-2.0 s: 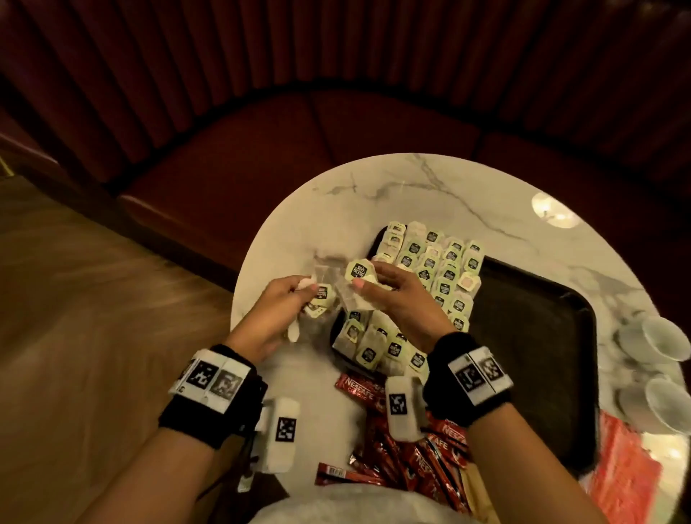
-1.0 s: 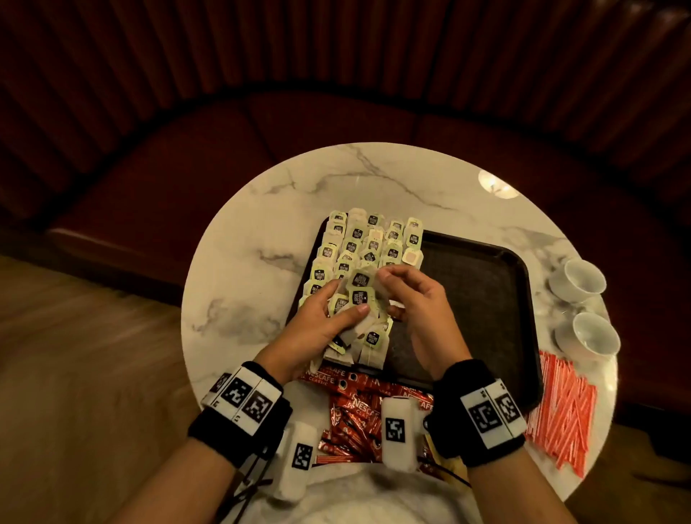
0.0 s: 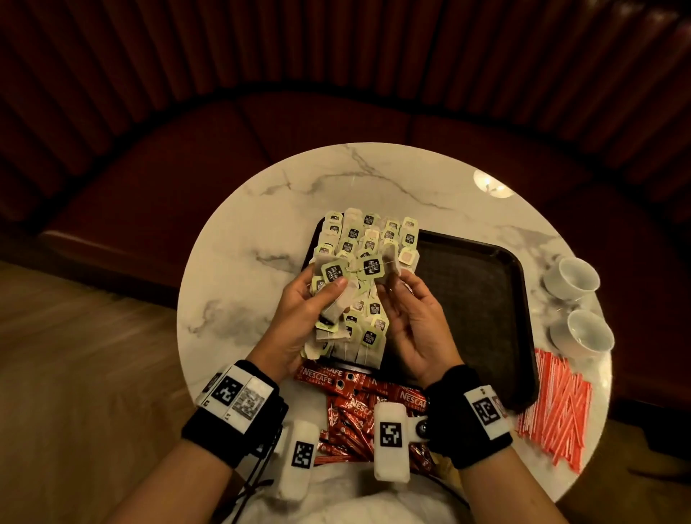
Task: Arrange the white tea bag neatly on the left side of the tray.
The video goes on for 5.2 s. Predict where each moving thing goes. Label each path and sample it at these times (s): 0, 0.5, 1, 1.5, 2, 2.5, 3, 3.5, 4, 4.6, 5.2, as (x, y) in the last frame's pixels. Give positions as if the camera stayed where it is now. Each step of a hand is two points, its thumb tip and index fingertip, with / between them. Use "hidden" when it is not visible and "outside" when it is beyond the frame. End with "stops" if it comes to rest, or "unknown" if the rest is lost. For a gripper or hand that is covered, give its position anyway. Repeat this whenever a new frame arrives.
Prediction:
bunch of white tea bags: (334, 292) (344, 294) (345, 299) (338, 297) (340, 299) (336, 272) (327, 260) (318, 258) (302, 256) (320, 264) (341, 273)
white tea bag with green tag: (379, 266) (384, 259) (409, 266) (398, 262) (392, 263) (400, 264) (391, 262) (361, 260) (345, 254) (361, 266) (383, 285)
left hand: (344, 282)/(343, 260) (359, 289)/(356, 265) (353, 295)/(353, 273) (348, 288)/(340, 239) (363, 283)/(367, 282) (364, 285)/(366, 275) (358, 267)/(362, 264) (350, 266)/(349, 261) (336, 259)/(333, 253) (350, 269)/(354, 263) (369, 284)/(375, 277)
right hand: (393, 282)/(393, 270) (388, 281)/(388, 267) (404, 268)/(402, 261) (395, 267)/(386, 255) (386, 272)/(380, 254) (401, 265)/(391, 258) (391, 265)/(382, 254) (364, 291)/(365, 277) (373, 286)/(380, 277) (379, 279)/(375, 260) (399, 270)/(375, 278)

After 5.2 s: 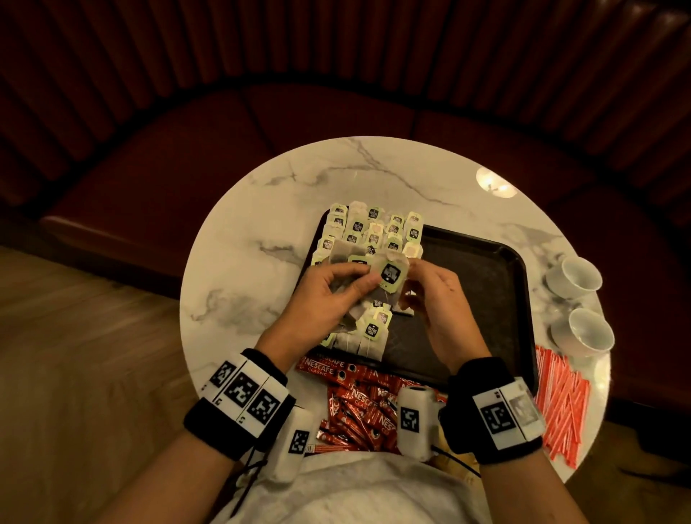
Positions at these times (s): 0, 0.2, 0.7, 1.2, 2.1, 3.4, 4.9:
bunch of white tea bags: (349, 263) (335, 252) (323, 263) (326, 272) (337, 273) (332, 283) (316, 249)
white tea bag with green tag: (390, 276) (376, 256) (424, 291) (402, 311) stops
white tea bag with green tag: hidden hidden hidden hidden (372, 271) (403, 330) (396, 264)
left hand: (375, 274)/(382, 267) (365, 263)/(366, 258) (340, 260)/(349, 256) (335, 265)/(351, 266) (344, 264)/(352, 236) (332, 275)/(350, 257) (349, 244)/(356, 236)
right hand: (405, 261)/(382, 269) (393, 267)/(382, 267) (428, 305)/(426, 300) (411, 315)/(412, 319) (381, 282)/(378, 276) (411, 331)/(410, 331) (404, 269)/(402, 269)

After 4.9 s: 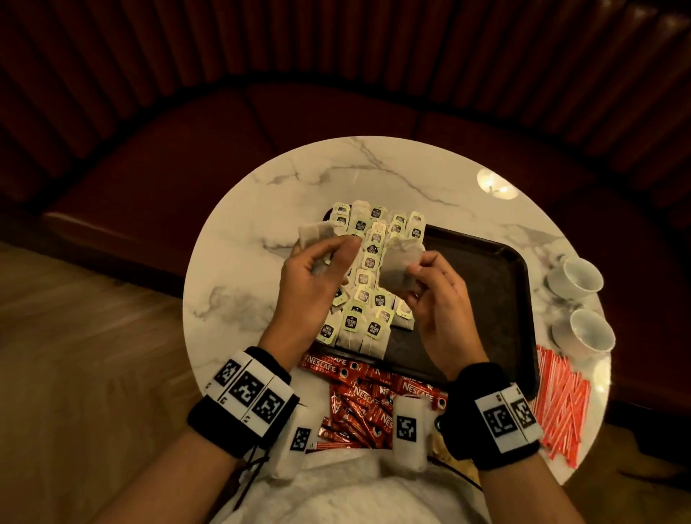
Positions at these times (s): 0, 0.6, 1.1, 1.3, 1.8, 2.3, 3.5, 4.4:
bunch of white tea bags: (321, 246) (320, 252) (332, 256) (333, 258) (322, 256) (352, 279) (345, 266) (340, 264)
white tea bag with green tag: (399, 263) (362, 270) (373, 276) (372, 269) (356, 254) (385, 304) (376, 277) (374, 277)
left hand: (354, 242)/(360, 234) (356, 248)/(357, 243) (362, 255)/(367, 253) (370, 259)/(372, 254) (347, 246)/(358, 254) (382, 291)/(387, 306) (379, 273)/(384, 281) (379, 268)/(377, 273)
right hand: (407, 267)/(406, 267) (371, 288)/(349, 311) (377, 290)/(359, 292) (381, 284)/(365, 292) (359, 318)/(352, 326) (405, 297)/(403, 274) (392, 289)/(391, 265) (380, 296)/(392, 242)

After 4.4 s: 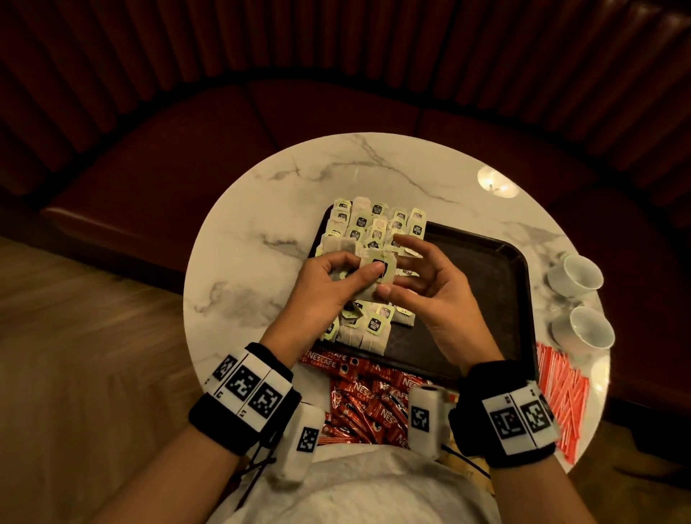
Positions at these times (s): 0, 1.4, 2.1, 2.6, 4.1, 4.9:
bunch of white tea bags: (341, 259) (353, 303) (349, 292) (349, 298) hidden hidden
white tea bag with green tag: (376, 272) (404, 321) stops
white tea bag with green tag: hidden hidden (402, 265) (401, 269) (399, 341) (399, 341)
white tea bag with green tag: hidden hidden hidden hidden (373, 273) (396, 260)
left hand: (380, 263)/(378, 269) (353, 244)/(389, 278) (373, 272)/(378, 267) (369, 277)/(376, 270) (363, 266)/(367, 268) (381, 273)/(380, 253)
right hand: (382, 291)/(393, 237) (409, 288)/(404, 290) (400, 277)/(398, 275) (406, 291)/(407, 279) (390, 281)/(384, 281) (393, 280)/(392, 265)

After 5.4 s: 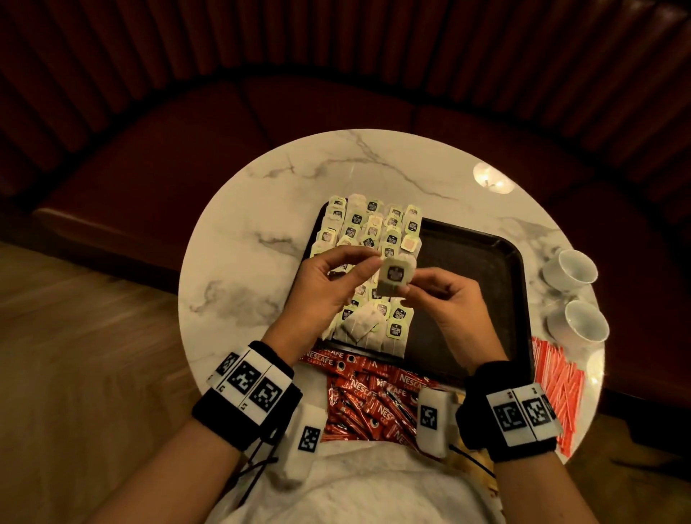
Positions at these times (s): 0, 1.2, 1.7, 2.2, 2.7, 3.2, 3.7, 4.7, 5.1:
white tea bag with green tag: (363, 321) (379, 304) (386, 291) (398, 286) (397, 297) (401, 305) (396, 292) (389, 286) (370, 327)
left hand: (373, 261)/(377, 254) (370, 304)/(368, 293) (373, 282)/(375, 278) (385, 293)/(382, 287) (387, 301)/(389, 294) (386, 298)/(388, 295) (376, 288)/(380, 289) (372, 272)/(374, 271) (337, 270)/(351, 280)
right hand: (403, 289)/(399, 278) (393, 313)/(396, 301) (389, 305)/(388, 292) (404, 287)/(401, 277) (409, 276)/(404, 268) (413, 283)/(405, 288) (426, 274)/(412, 271) (400, 301)/(392, 293) (381, 336)/(384, 332)

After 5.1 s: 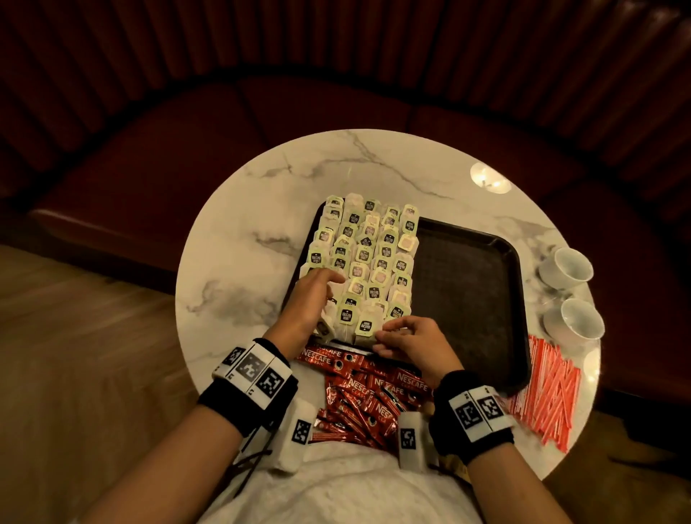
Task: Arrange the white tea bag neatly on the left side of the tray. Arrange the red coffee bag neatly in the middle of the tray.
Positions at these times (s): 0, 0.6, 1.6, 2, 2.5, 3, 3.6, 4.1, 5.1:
white tea bag with green tag: (325, 321) (349, 293) (370, 271) (373, 275) (370, 277) (364, 317) (370, 332) stops
red Nescafe coffee stick: hidden hidden hidden hidden hidden hidden (411, 382) (405, 383) (368, 350)
red Nescafe coffee stick: (326, 360) (326, 360) (326, 360) (326, 360) (326, 360) (326, 360) (326, 360) (336, 369) (315, 324)
left hand: (335, 269)/(349, 279) (338, 270)/(352, 261) (361, 267)/(362, 257) (366, 268)/(365, 259) (367, 266)/(364, 259) (308, 294)/(307, 284) (308, 308)/(313, 293) (330, 380)/(342, 349) (329, 301)/(335, 304)
right hand: (379, 334)/(381, 330) (361, 303)/(361, 294) (382, 286)/(375, 273) (391, 280)/(385, 271) (383, 287)/(380, 281) (354, 326)/(358, 320) (381, 326)/(383, 325) (358, 433)/(364, 371) (380, 359)/(372, 345)

